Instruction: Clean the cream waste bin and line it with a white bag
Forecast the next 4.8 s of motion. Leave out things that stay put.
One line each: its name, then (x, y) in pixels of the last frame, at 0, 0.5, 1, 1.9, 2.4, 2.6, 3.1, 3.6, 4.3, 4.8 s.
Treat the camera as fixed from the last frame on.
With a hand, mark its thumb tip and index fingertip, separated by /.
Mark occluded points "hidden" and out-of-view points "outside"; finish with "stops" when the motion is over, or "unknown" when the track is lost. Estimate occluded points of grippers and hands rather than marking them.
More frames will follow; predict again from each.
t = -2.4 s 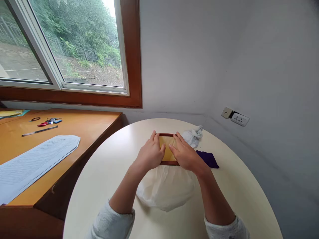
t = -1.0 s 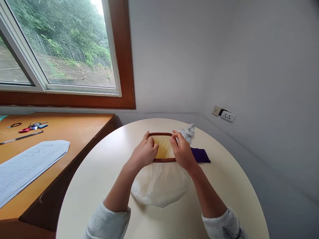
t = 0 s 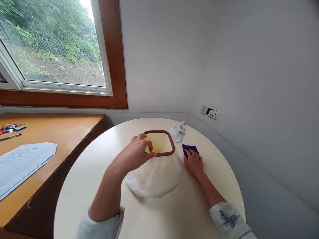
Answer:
cream waste bin: (158, 159) (159, 158) (164, 158) (192, 154) (200, 149) stops
brown bin rim: (159, 143) (160, 142) (165, 142) (197, 138) (204, 133) stops
white plastic liner bag: (156, 173) (157, 172) (161, 171) (187, 164) (194, 156) (196, 156) (198, 154) stops
purple cleaning cloth: (191, 151) (189, 154) (196, 165) (206, 173) (208, 177) (214, 178) (217, 181) (216, 183) (218, 188) (218, 188)
left hand: (155, 153)/(152, 154) (156, 151)/(151, 159) (160, 151)/(158, 158) (198, 148)/(195, 151) (208, 143)/(204, 142) (211, 142)/(206, 141) (200, 177)/(205, 173) (194, 172)/(198, 167) (147, 174)/(144, 161) unknown
right hand: (186, 156)/(186, 150) (186, 156)/(187, 153) (198, 163)/(198, 167) (205, 174)/(204, 173) (206, 175)/(206, 174) (204, 179)/(206, 176) (214, 189)/(209, 185) (215, 190)/(209, 186) (159, 175)/(156, 163) (156, 173)/(154, 162)

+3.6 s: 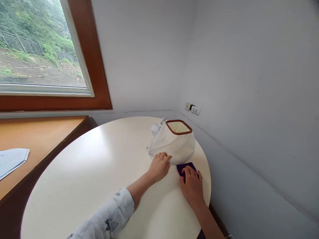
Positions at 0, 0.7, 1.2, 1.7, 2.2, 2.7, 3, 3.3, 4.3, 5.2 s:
left hand: (168, 163)/(172, 158) (124, 169)/(122, 157) unknown
right hand: (185, 176)/(182, 173) (135, 168)/(134, 158) (132, 167)/(132, 158) stops

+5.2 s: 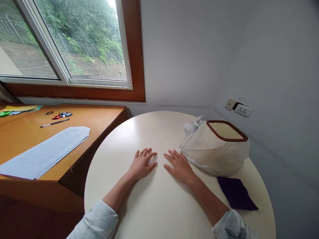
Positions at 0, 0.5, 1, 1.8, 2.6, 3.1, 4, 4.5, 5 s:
cream waste bin: (221, 147) (221, 147) (221, 147) (221, 147) (209, 146) (188, 155) (171, 157) stops
brown bin rim: (227, 131) (227, 131) (227, 131) (227, 131) (214, 131) (191, 138) (172, 140) (171, 142) (171, 143)
white plastic liner bag: (215, 152) (215, 152) (215, 152) (215, 152) (202, 152) (178, 165) (167, 170) (164, 171) (165, 171)
left hand: (156, 163)/(157, 154) (155, 161)/(156, 154) (154, 160)/(157, 153) (152, 149)/(152, 151) (152, 149)/(150, 152) (152, 149)/(152, 151) (170, 163)/(153, 135) (168, 166)/(149, 136) unknown

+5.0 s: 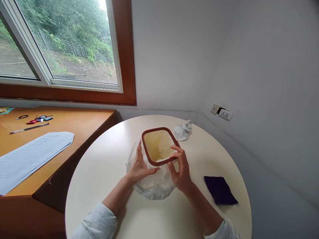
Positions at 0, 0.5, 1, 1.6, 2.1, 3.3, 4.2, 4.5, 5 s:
cream waste bin: (159, 161) (157, 161) (156, 160) (155, 159) (156, 158) hidden (157, 150) stops
brown bin rim: (160, 146) (160, 146) (161, 146) (161, 145) (162, 145) (167, 141) (168, 140) (172, 138) (189, 134)
white plastic liner bag: (155, 175) (152, 173) (151, 172) (150, 171) (152, 170) hidden (156, 162) (156, 161) (157, 159)
right hand: (170, 163)/(170, 158) (171, 162)/(171, 158) (171, 161)/(171, 157) (172, 161)/(171, 158) (175, 159)/(174, 156) (174, 160)/(174, 155) (173, 159)/(175, 155) (175, 157)/(176, 154) (188, 149)/(190, 147)

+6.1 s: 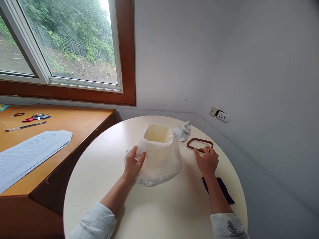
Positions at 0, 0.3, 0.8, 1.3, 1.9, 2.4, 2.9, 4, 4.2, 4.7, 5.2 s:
brown bin rim: (200, 145) (199, 145) (199, 146) (199, 147) (196, 153) stops
left hand: (144, 152)/(142, 153) (144, 152)/(143, 153) (144, 152)/(143, 153) (144, 152)/(143, 153) (144, 153)/(142, 154) (145, 152)/(143, 154) (135, 148)/(139, 148) (142, 155)/(143, 154) (141, 151)/(144, 150) (138, 150)/(143, 149) unknown
right hand: (197, 150)/(200, 151) (196, 150)/(199, 151) (196, 151)/(199, 152) (196, 151)/(198, 152) (197, 151)/(199, 152) (197, 151)/(199, 153) (191, 151)/(193, 154) (175, 159)/(172, 156) (176, 153)/(172, 151) (179, 151)/(175, 150) (178, 151)/(174, 150)

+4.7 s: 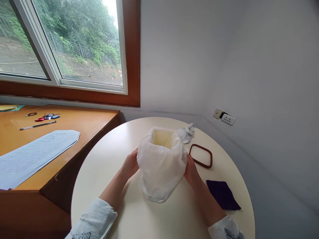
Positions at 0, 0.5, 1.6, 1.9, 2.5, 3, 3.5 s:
white plastic liner bag: (161, 165) (160, 166) (162, 151) (161, 160) (160, 176) (169, 161) (167, 146)
right hand: (183, 153)/(179, 152) (182, 153)/(178, 152) (208, 142)/(208, 139) (213, 155)/(213, 155) (182, 215)/(180, 212) (161, 214)/(155, 210) (169, 172)/(167, 162)

